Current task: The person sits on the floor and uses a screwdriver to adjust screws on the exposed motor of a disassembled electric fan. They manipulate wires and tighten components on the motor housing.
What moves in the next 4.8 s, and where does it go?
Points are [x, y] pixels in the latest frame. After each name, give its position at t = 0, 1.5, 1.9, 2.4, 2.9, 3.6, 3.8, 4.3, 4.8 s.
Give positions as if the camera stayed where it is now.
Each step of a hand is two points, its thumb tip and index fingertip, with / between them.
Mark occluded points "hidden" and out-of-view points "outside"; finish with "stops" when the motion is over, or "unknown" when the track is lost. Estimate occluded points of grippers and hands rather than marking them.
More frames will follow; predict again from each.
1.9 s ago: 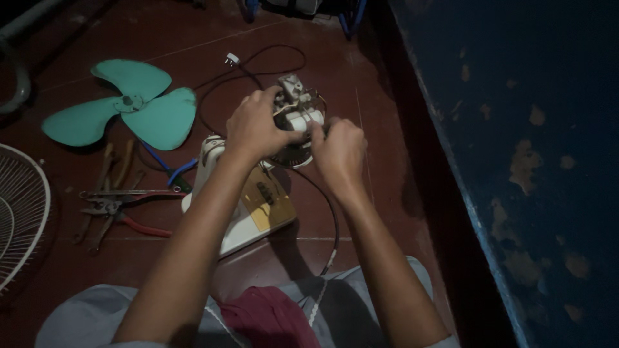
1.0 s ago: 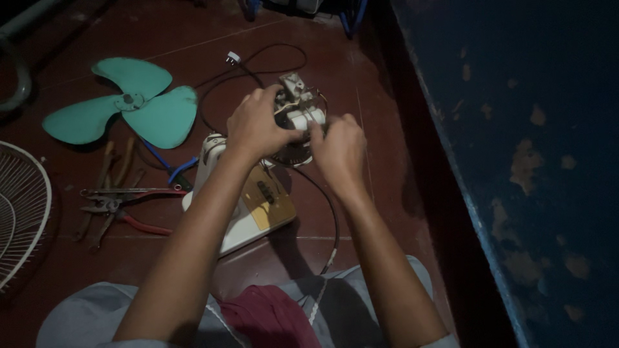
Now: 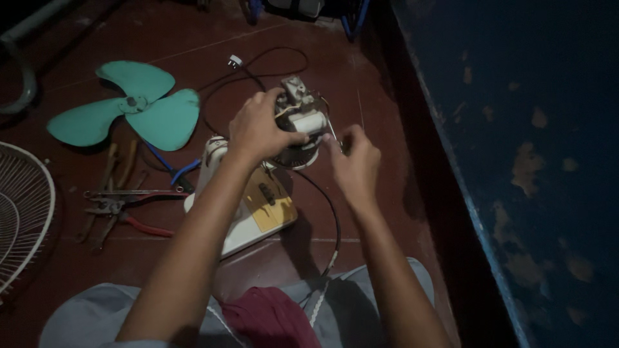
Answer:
green-handled screwdriver: [339, 143] [339, 136] [341, 136] [344, 136] [349, 141] [303, 146] [289, 157] [335, 166] [357, 200]
left hand: [306, 142]/[277, 90] [306, 143]/[277, 91] [298, 116]/[288, 106] [289, 105]/[283, 102] [248, 104]/[248, 94] [116, 153]/[123, 158] [144, 184]/[120, 191] [199, 175]/[194, 160] [189, 171]/[186, 157]
right hand: [325, 136]/[340, 138] [323, 131]/[326, 119] [325, 130]/[329, 119] [328, 131]/[331, 121] [340, 137]/[342, 131] [301, 149]/[304, 140] [288, 160]/[286, 151] [335, 166]/[334, 162] [358, 194]/[355, 196]

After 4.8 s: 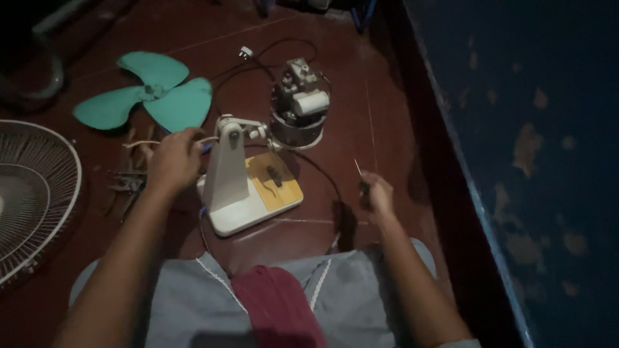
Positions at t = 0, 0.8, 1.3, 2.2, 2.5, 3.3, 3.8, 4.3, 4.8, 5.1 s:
green-handled screwdriver: [364, 182] [351, 193] [349, 193] [348, 200] [345, 193] [352, 190] [354, 194] [353, 210] [303, 212] [318, 204]
fan body with exposed motor and white stand: [258, 150] [258, 150] [258, 150] [263, 148] [269, 148] [288, 141] [278, 146] [279, 152] [279, 154] [292, 143]
left hand: [204, 146]/[202, 133] [311, 87]/[302, 54] [289, 89]/[275, 67] [241, 139]/[216, 130] [254, 141]/[226, 138] [280, 136]/[252, 132] [265, 150]/[238, 134] [258, 176]/[240, 122] [266, 173]/[252, 147] [279, 160]/[266, 133]
right hand: [365, 176]/[362, 178] [351, 193]/[347, 192] [349, 194]/[346, 192] [347, 196]/[343, 193] [346, 193]/[344, 191] [351, 197]/[350, 189] [354, 201]/[352, 193] [347, 214]/[347, 207] [275, 216]/[277, 218] [285, 205]/[302, 202]

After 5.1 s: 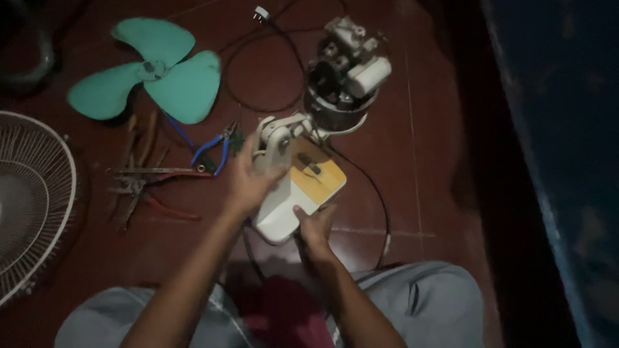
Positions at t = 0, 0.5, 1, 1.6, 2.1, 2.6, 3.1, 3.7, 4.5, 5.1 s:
green-handled screwdriver: [336, 214] [362, 196] [384, 181] [368, 184] stops
fan body with exposed motor and white stand: [304, 140] [324, 98] [328, 85] [313, 103] stops
left hand: [288, 169]/[269, 133] [329, 118]/[303, 90] [332, 126]/[305, 96] [240, 150]/[248, 153] [194, 182]/[192, 169] [211, 188]/[202, 181] [226, 195]/[221, 186] [244, 214]/[244, 205] [251, 203]/[246, 194] [265, 202]/[260, 186]
right hand: [298, 208]/[317, 203] [336, 159]/[359, 157] [374, 189]/[379, 183] [379, 199]/[393, 191] [360, 204]/[371, 206] [376, 211]/[384, 213] [459, 199]/[461, 196] [449, 198]/[450, 189] [382, 186]/[389, 189] [392, 102]/[374, 132]

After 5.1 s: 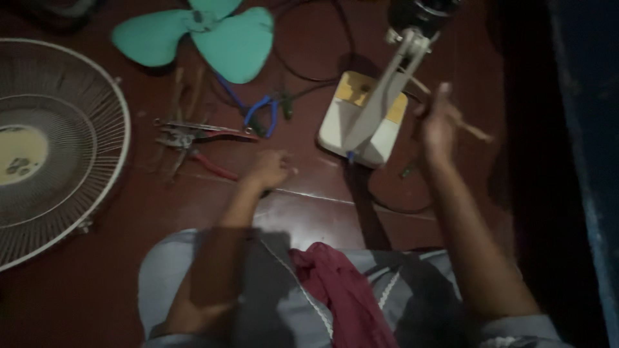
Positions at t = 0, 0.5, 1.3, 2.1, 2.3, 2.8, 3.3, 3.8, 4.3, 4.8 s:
fan body with exposed motor and white stand: [389, 77] [389, 77] [389, 77] [389, 77] [389, 77] [384, 78] [387, 70] [394, 75] [406, 93] [393, 96]
round white fan grille with yellow hub: [27, 153] [27, 153] outside [13, 154] [17, 165] [123, 144] stops
left hand: [295, 172]/[289, 156] [269, 149]/[259, 135] [98, 215]/[74, 200] [123, 214]/[123, 199] [170, 169]/[152, 164] [342, 142]/[332, 101] [364, 108]/[346, 72] [376, 117]/[360, 79] [385, 144]/[372, 110] [379, 168]/[371, 166]
right hand: [449, 90]/[422, 117] [352, 127]/[349, 136] [271, 156]/[264, 147] [286, 161]/[279, 154] [324, 166]/[319, 161] [428, 168]/[426, 159] [419, 175]/[415, 174] [406, 176]/[402, 171] [400, 176]/[398, 172] [386, 177]/[386, 169]

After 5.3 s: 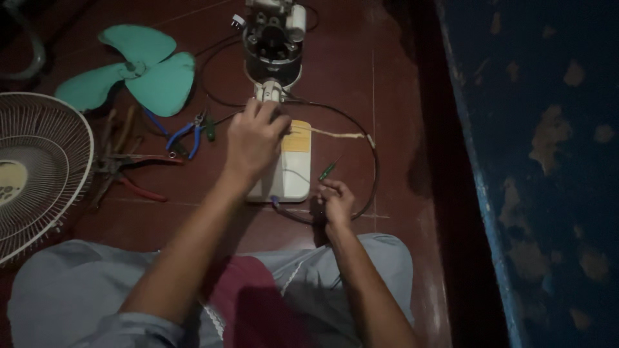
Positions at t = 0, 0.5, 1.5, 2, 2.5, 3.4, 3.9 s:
green-handled screwdriver: [328, 170] [328, 170] [328, 170] hidden hidden [331, 186] [331, 186]
left hand: [285, 128]/[287, 116] [236, 117]/[243, 120] [255, 147]/[251, 166] [252, 140]/[246, 141] [295, 142]/[297, 146] [260, 94]/[268, 86] [269, 98]/[275, 90]
right hand: [322, 188]/[323, 182] [320, 189]/[322, 185] [315, 190]/[319, 185] [314, 177]/[320, 171] [299, 150]/[303, 144] [323, 192]/[328, 182] [323, 192]/[326, 183]

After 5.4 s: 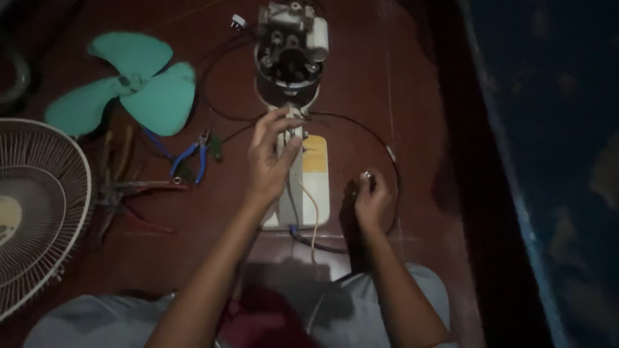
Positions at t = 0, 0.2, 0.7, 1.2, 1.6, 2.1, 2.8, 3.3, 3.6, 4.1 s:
green-handled screwdriver: [368, 181] [383, 183] [350, 171] [292, 149] [297, 148] [301, 152] [298, 158] [323, 146] [314, 150] [307, 159]
left hand: [301, 138]/[299, 124] [300, 135]/[299, 123] [291, 155]/[296, 143] [284, 167]/[285, 147] [285, 168]/[282, 145] [286, 171]/[282, 144] [288, 172]/[282, 142] [295, 173]/[284, 146] stops
right hand: [364, 174]/[368, 170] [381, 178]/[382, 172] [393, 134]/[386, 136] [287, 160]/[293, 146] [289, 158]/[291, 143] [280, 153]/[289, 141] [286, 164]/[284, 149] [295, 148]/[300, 146] [289, 155]/[293, 147] [287, 154]/[289, 146]

